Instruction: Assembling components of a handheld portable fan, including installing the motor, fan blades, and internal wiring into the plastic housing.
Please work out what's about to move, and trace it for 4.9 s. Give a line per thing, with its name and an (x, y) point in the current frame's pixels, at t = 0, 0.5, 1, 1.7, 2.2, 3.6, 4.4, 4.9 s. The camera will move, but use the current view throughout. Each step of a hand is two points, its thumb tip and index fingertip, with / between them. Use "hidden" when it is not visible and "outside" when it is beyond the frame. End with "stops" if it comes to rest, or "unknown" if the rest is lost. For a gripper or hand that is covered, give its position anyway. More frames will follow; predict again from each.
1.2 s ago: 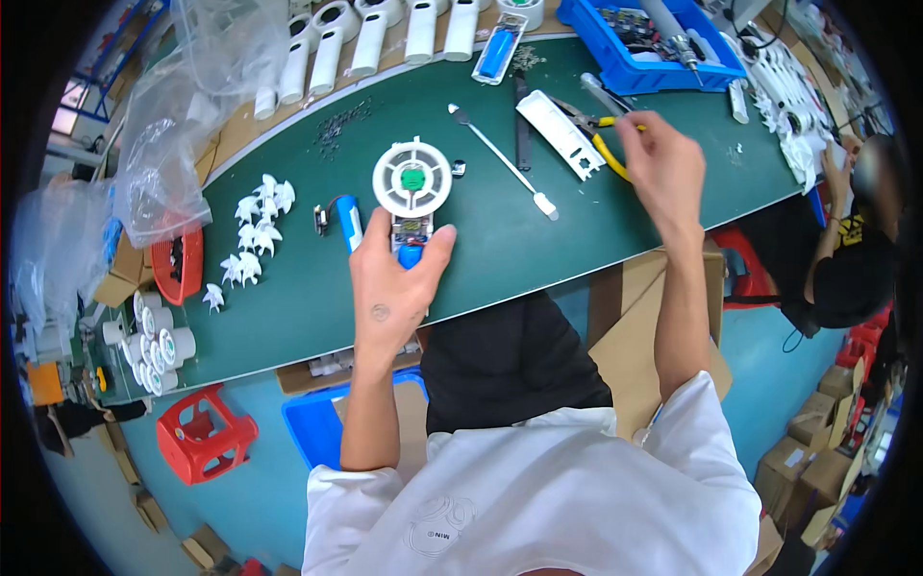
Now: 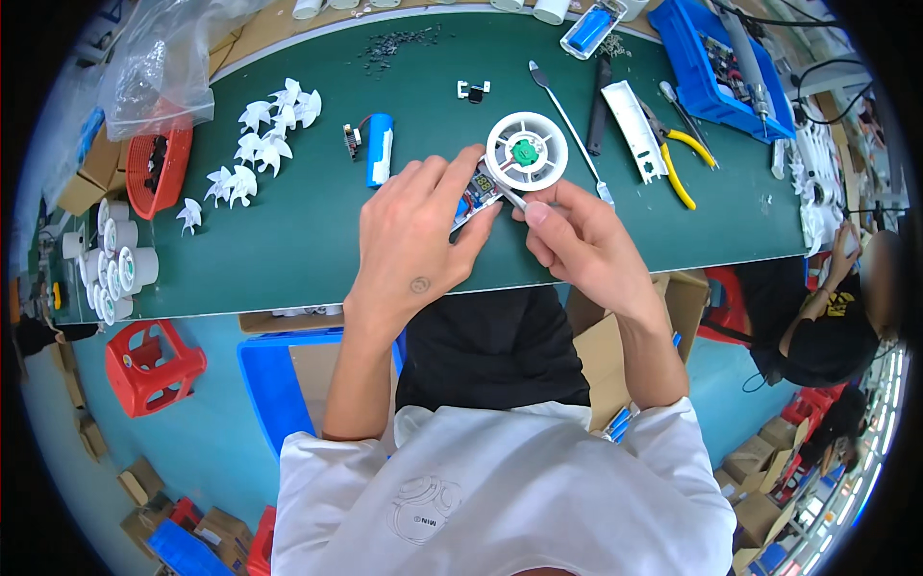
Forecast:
white fan housing with blue battery: (485, 183) (485, 190) (485, 190) (469, 158) (469, 158) (614, 160) (496, 72) (503, 65)
white cylindrical motor unit with green board: (525, 151) (531, 157) (532, 157) (485, 108) (502, 93) (404, 70) (388, 24) (462, 69)
metal tweezers: (516, 200) (515, 207) (515, 206) (655, 188) hidden (706, 188) stops
white fan blade: hidden hidden hidden hidden hidden hidden (391, 29) (461, 72)
left hand: (487, 209)/(475, 154) (488, 213)/(478, 158) (488, 216)/(478, 162) (485, 154)/(429, 95) (500, 119)/(501, 53) (419, 95)/(416, 42) (330, 1)/outside (395, 33)/(479, 37)
right hand: (531, 212)/(517, 214) (521, 219)/(513, 219) (530, 216)/(521, 229) (656, 200)/(660, 187) (698, 177)/(707, 153) (562, 122)/(630, 38) (525, 61)/outside (483, 133)/(516, 23)

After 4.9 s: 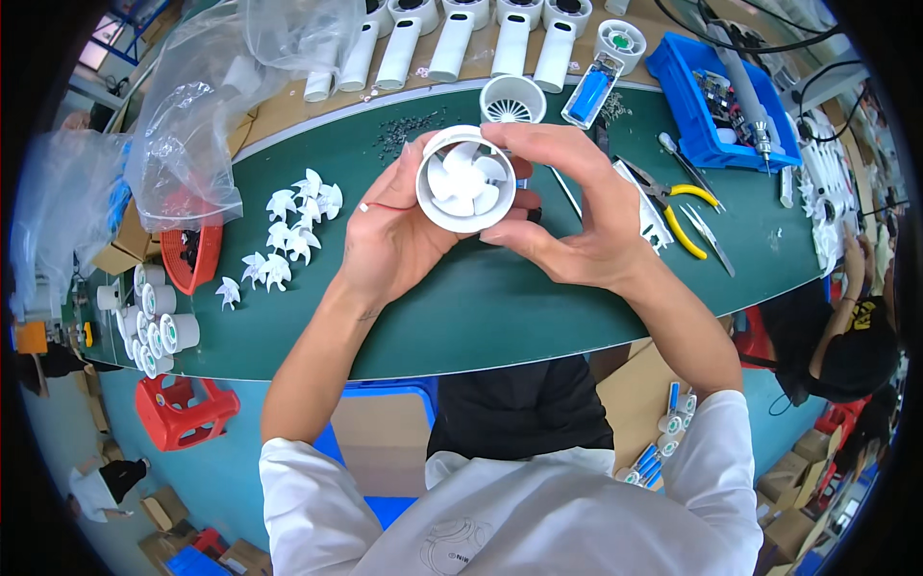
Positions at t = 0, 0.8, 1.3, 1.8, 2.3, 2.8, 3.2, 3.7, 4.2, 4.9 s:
white cylindrical motor unit with green board: (466, 180) (471, 182) (502, 222) (537, 291) (535, 296) (546, 304) (549, 312) (547, 310) (583, 294) (584, 267)
double-ended metal pry tool: (565, 190) (565, 190) (565, 190) (565, 190) (614, 226) (642, 298) (621, 313) (615, 329) (691, 305) (583, 319)
white fan blade: (466, 180) (473, 191) hidden hidden hidden hidden hidden hidden hidden (220, 314)
left hand: (402, 143)/(481, 134) (392, 151)/(469, 125) (526, 266)/(502, 156) (543, 343)/(560, 243) (523, 329)/(551, 256) (527, 328)/(566, 265) (529, 331)/(570, 276) (534, 329)/(571, 272) (559, 334)/(586, 246) (234, 320)/(215, 299)
right hand: (491, 235)/(510, 135) (497, 235)/(518, 140) (660, 234)/(666, 201) (609, 261)/(615, 248) (608, 220)/(607, 206) (678, 307)/(683, 288) (611, 310)/(622, 298) (586, 310)/(599, 306) (682, 295)/(684, 260) (577, 281)/(588, 239)

